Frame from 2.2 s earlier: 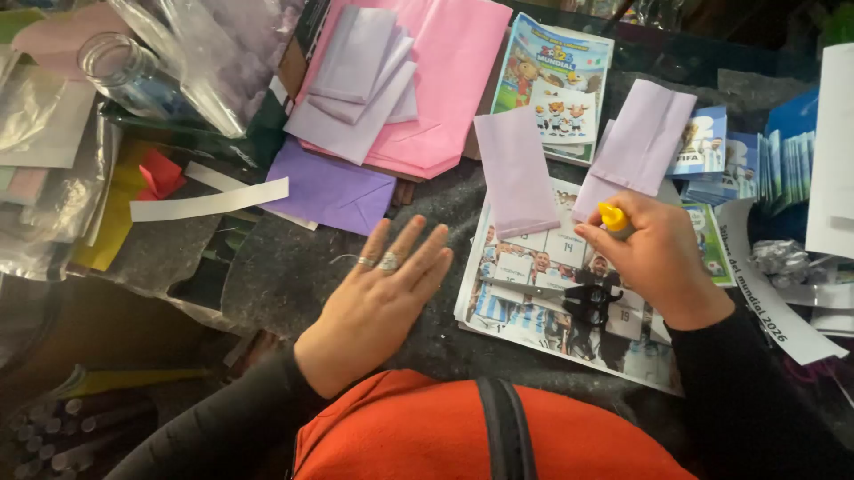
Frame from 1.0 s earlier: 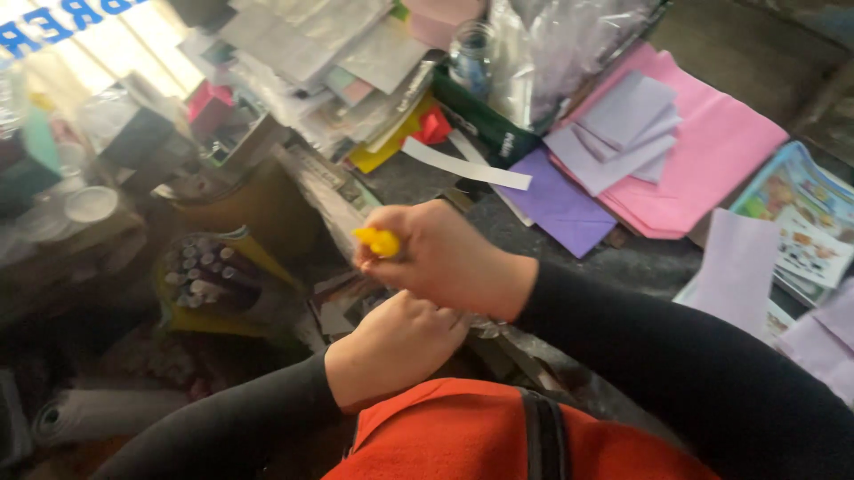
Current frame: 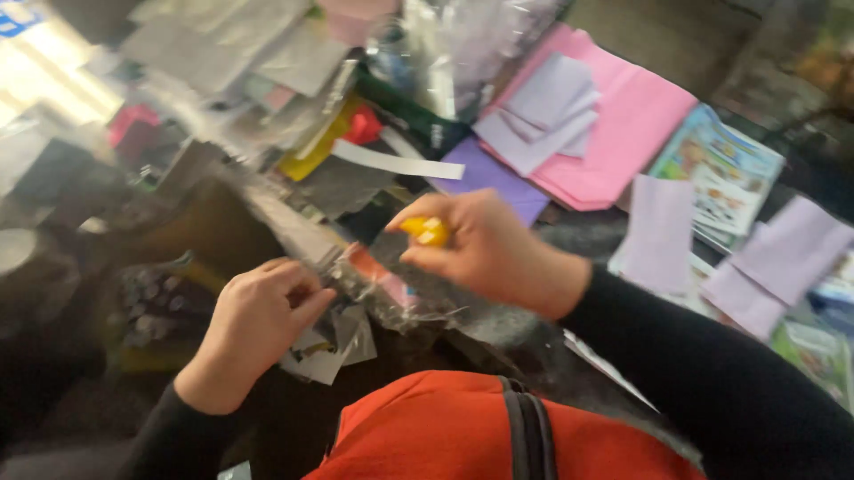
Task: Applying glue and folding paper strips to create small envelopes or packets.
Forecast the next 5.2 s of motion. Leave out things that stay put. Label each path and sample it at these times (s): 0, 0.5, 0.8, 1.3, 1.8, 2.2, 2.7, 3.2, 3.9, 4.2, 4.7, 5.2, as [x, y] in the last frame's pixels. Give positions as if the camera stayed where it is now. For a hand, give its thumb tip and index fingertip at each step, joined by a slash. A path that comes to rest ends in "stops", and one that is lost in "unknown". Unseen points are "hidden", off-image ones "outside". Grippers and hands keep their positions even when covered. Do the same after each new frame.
glue bottle with yellow nozzle: [432, 235] [630, 172] [578, 209] [603, 204] [600, 238] [588, 247] [576, 253] [586, 236] [576, 233] [594, 234] [582, 239] [579, 242]
folded lilac paper packet: [659, 235] [659, 235] [511, 179] [536, 165] [482, 143] [484, 144] [475, 144] [463, 139] [466, 142] [468, 140] [480, 159] [478, 158]
left hand: [329, 294]/[308, 301] [464, 235]/[465, 218] [497, 189]/[479, 177] [498, 186]/[481, 166] [497, 204]/[519, 201] [498, 206]/[520, 205] [503, 217]/[523, 210] [495, 210]/[514, 200] [500, 209]/[517, 202] [499, 207]/[520, 204] [509, 222]/[527, 209] [505, 221]/[522, 211]
right hand: [408, 259]/[394, 230] [588, 181]/[594, 168] [555, 220]/[565, 196] [559, 209]/[566, 202] [559, 223]/[571, 211] [547, 233]/[560, 218] [544, 233]/[557, 218] [563, 232]/[576, 215] [547, 238]/[560, 200] [555, 237]/[571, 212] [542, 230]/[557, 216] [537, 235]/[553, 223]

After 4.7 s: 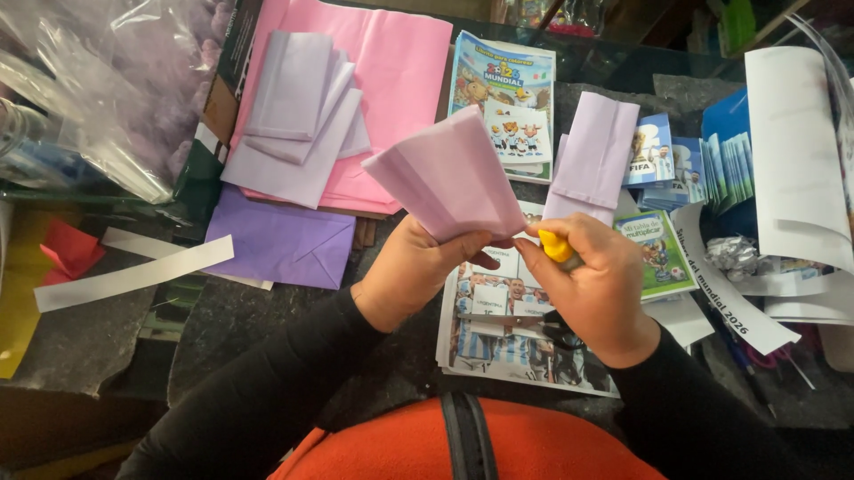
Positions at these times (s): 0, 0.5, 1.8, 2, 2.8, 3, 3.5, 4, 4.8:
glue bottle with yellow nozzle: [562, 252] [558, 254] [546, 264] [548, 266] [570, 251] [579, 258] [565, 268] [559, 264] [553, 265]
folded lilac paper packet: [450, 179] [448, 176] [531, 199] [531, 203] [538, 169] [520, 137] [494, 138] [511, 140] [503, 156]
left hand: [486, 238]/[504, 223] [482, 236]/[499, 225] [494, 248]/[498, 249] [494, 249]/[499, 249] [482, 237]/[494, 240] [475, 231]/[488, 233] [469, 224]/[482, 229] [474, 228]/[488, 234] [480, 242]/[497, 235]
right hand: [520, 244]/[535, 229] [516, 249]/[530, 236] [506, 245]/[514, 234] [505, 246]/[511, 231] [526, 246]/[545, 242] [540, 260]/[566, 217] [534, 280]/[546, 235] [529, 273]/[538, 234] [515, 280]/[549, 242]

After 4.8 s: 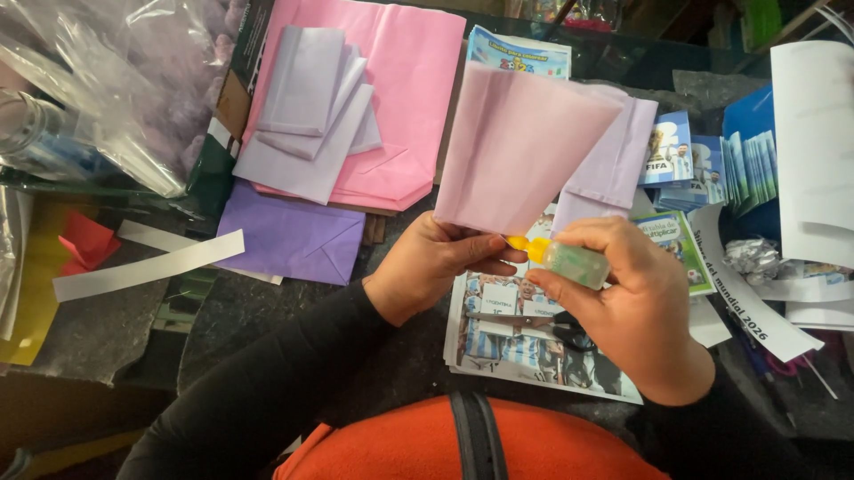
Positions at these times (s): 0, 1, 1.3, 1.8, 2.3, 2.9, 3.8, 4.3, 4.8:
glue bottle with yellow nozzle: [570, 261] [568, 283] [563, 288] stops
folded lilac paper packet: [520, 149] [504, 179] [498, 192] [493, 201] [496, 203] [489, 221] [494, 204] [491, 212] [491, 191]
left hand: [495, 237]/[512, 230] [499, 246]/[515, 233] [501, 247]/[520, 235] stops
right hand: [530, 276]/[566, 238] [530, 303]/[574, 268] [527, 304]/[568, 274] [531, 302]/[572, 276] [536, 296]/[572, 278] stops

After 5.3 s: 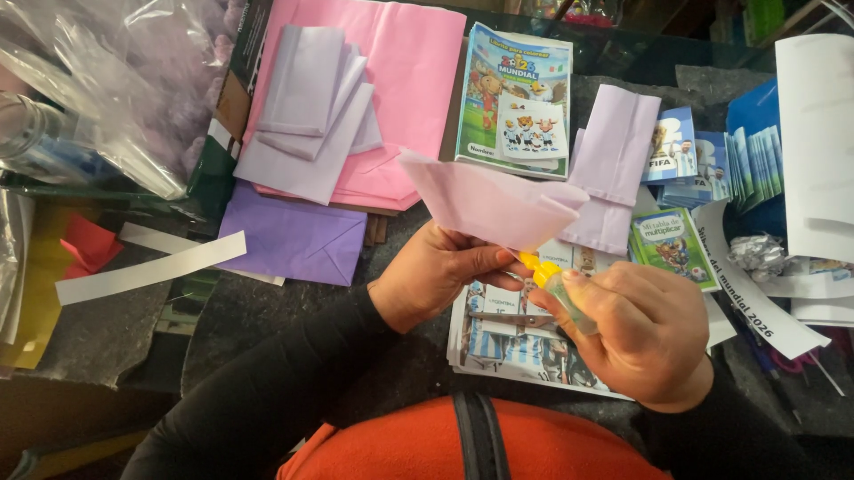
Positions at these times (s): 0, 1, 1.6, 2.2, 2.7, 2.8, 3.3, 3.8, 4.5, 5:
glue bottle with yellow nozzle: [564, 293] [652, 277] [592, 272] [588, 274] [566, 290] [566, 290] [567, 293] [568, 294] [567, 295] [577, 293]
folded lilac paper packet: [490, 203] [444, 255] [447, 212] [485, 157] [477, 187] [477, 188] [478, 199] [476, 199] [463, 237] [467, 209]
left hand: [506, 252]/[524, 237] [506, 264]/[510, 252] [501, 249]/[516, 243] [502, 248]/[519, 243] [505, 252]/[521, 242] [506, 255]/[522, 240] [509, 255]/[525, 239] [509, 254]/[525, 238] [505, 257]/[522, 246] [509, 255]/[528, 240]
right hand: [534, 301]/[570, 283] [626, 290]/[651, 262] [559, 289]/[588, 252] [551, 289]/[589, 253] [534, 300]/[573, 277] [536, 301]/[574, 278] [538, 300]/[571, 281] [541, 297]/[575, 278] [542, 297]/[570, 280] [549, 293]/[587, 274]

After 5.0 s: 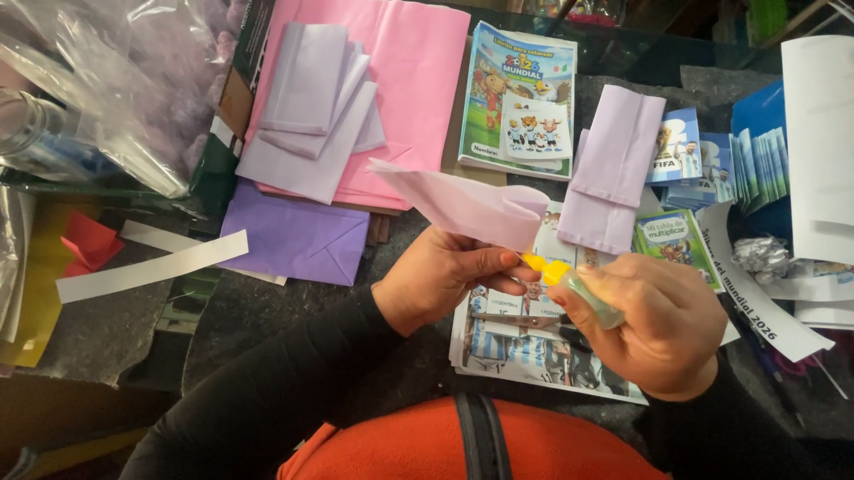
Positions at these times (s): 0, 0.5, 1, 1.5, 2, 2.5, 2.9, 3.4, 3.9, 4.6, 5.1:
glue bottle with yellow nozzle: [579, 292] [576, 295] [651, 240] [581, 248] [584, 253] [579, 249] [625, 239] [611, 243] [603, 249] [614, 238] [637, 221]
folded lilac paper packet: [468, 208] [477, 204] [492, 153] [477, 137] [514, 149] [516, 136] [514, 131] [505, 129] [534, 136] [554, 133] [568, 129]
left hand: [511, 254]/[530, 239] [509, 254]/[527, 241] [501, 245]/[517, 245] [496, 241]/[506, 241] [510, 253]/[518, 248] [502, 243]/[511, 244] [501, 239]/[511, 243] [494, 236]/[506, 240] [501, 243]/[512, 244] [501, 247]/[514, 242] [486, 229]/[505, 232]
right hand: [550, 292]/[590, 273] [545, 295]/[581, 278] [687, 242]/[669, 238] [558, 262]/[564, 231] [531, 255]/[535, 257] [532, 256]/[539, 256] [582, 238]/[573, 240] [557, 251]/[545, 241] [557, 248]/[555, 259] [565, 244]/[568, 248] [593, 232]/[595, 229]

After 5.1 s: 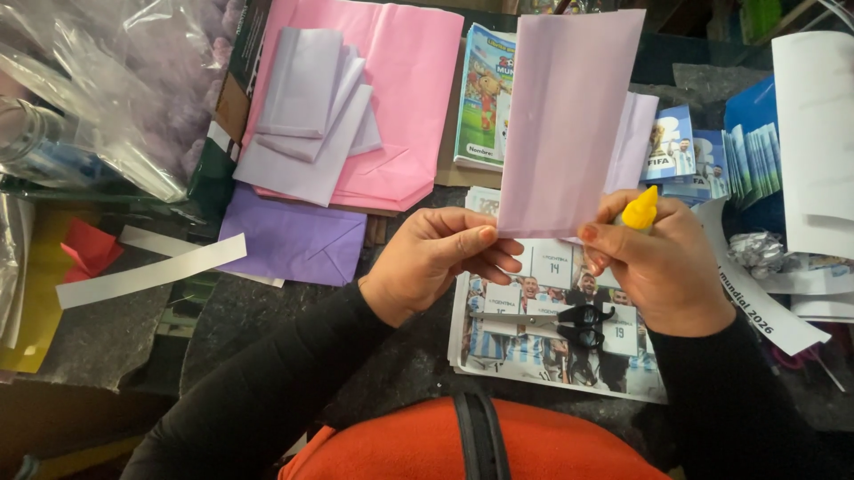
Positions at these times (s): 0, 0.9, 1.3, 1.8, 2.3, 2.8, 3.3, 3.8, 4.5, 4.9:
glue bottle with yellow nozzle: [635, 219] [626, 241] [626, 234] [618, 225] [557, 268] [541, 273] [558, 255] [576, 228] [554, 249] [549, 247]
folded lilac paper packet: [566, 127] [571, 128] [574, 125] [510, 167] [451, 174] [448, 199] [443, 214] [420, 199] stops
left hand: [484, 228]/[504, 231] [479, 223]/[489, 222] [487, 238]/[490, 227] [496, 240]/[512, 246] [491, 225]/[509, 227] [502, 238]/[520, 237] [488, 238]/[508, 231] [466, 215]/[500, 210] stops
right hand: [592, 230]/[594, 227] [576, 243]/[583, 245] [575, 237]/[580, 242] [577, 248]/[574, 243] [521, 257]/[537, 239] [523, 269]/[533, 242] [530, 257]/[548, 237] [557, 244]/[562, 199] [534, 256]/[553, 220] [527, 256]/[546, 216]

